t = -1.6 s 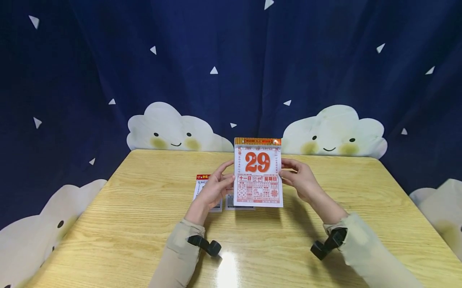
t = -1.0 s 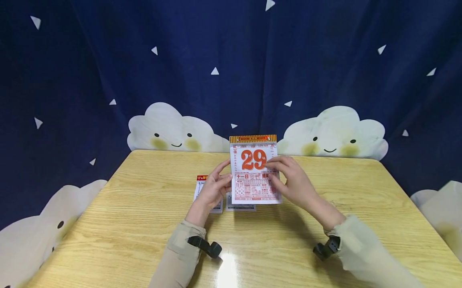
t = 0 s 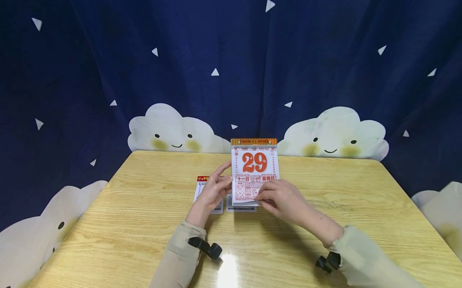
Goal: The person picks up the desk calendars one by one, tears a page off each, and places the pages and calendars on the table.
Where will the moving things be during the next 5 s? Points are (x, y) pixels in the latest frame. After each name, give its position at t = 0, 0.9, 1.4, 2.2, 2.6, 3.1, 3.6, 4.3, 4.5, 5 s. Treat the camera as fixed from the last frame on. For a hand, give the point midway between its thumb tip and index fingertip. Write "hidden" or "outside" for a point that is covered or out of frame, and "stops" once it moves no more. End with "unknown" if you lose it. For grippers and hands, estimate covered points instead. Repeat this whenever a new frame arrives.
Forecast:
large tear-off calendar with gold and red header: (256, 172) (255, 172) (254, 171) (254, 173) (256, 174) (260, 177) (261, 180) stops
calendar page with red 29: (256, 174) (255, 172) (254, 167) (265, 157) (270, 151) (277, 147) (276, 147) (276, 147) stops
left hand: (234, 169) (233, 170) (232, 170) (233, 169) (234, 170) (238, 173) stops
right hand: (259, 202) (262, 193) (264, 181) (280, 161) (287, 145) (294, 133) (288, 132) (289, 132) (294, 133) (295, 132)

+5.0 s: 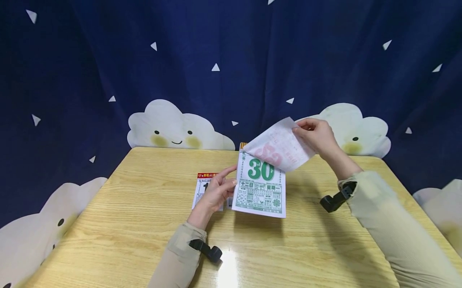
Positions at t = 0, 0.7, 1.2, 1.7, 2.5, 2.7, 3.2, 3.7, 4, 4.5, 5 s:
large tear-off calendar with gold and red header: (261, 179) (261, 178) (260, 178) (261, 179) (262, 178) (262, 177) (261, 178) (253, 172) (256, 174) (254, 172) (251, 171)
calendar page with red 29: (281, 146) (283, 144) (281, 144) (282, 144) (285, 145) (284, 144) (284, 145) (290, 138) (294, 134) (296, 133) (304, 129)
left hand: (239, 173) (239, 173) (239, 172) (239, 173) (239, 172) (239, 172) (238, 173) (233, 171) (233, 170) (231, 170) (229, 169)

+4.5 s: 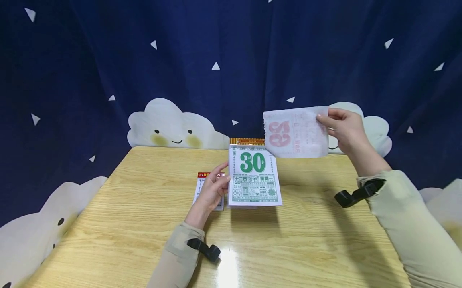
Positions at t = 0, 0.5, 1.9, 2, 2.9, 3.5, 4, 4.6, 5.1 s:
large tear-off calendar with gold and red header: (254, 172) (251, 171) (254, 177) (255, 178) (265, 187) (269, 189) (271, 188) (274, 190) (277, 191)
calendar page with red 29: (297, 133) (304, 128) (324, 141) (323, 141) (330, 148) (316, 161) (305, 175) (311, 183) (319, 186)
left hand: (232, 169) (229, 169) (233, 173) (235, 174) (249, 181) (253, 183) (254, 183) (256, 186) (259, 188)
right hand: (320, 116) (332, 114) (338, 123) (338, 124) (340, 134) (326, 155) (316, 176) (312, 194) (316, 201)

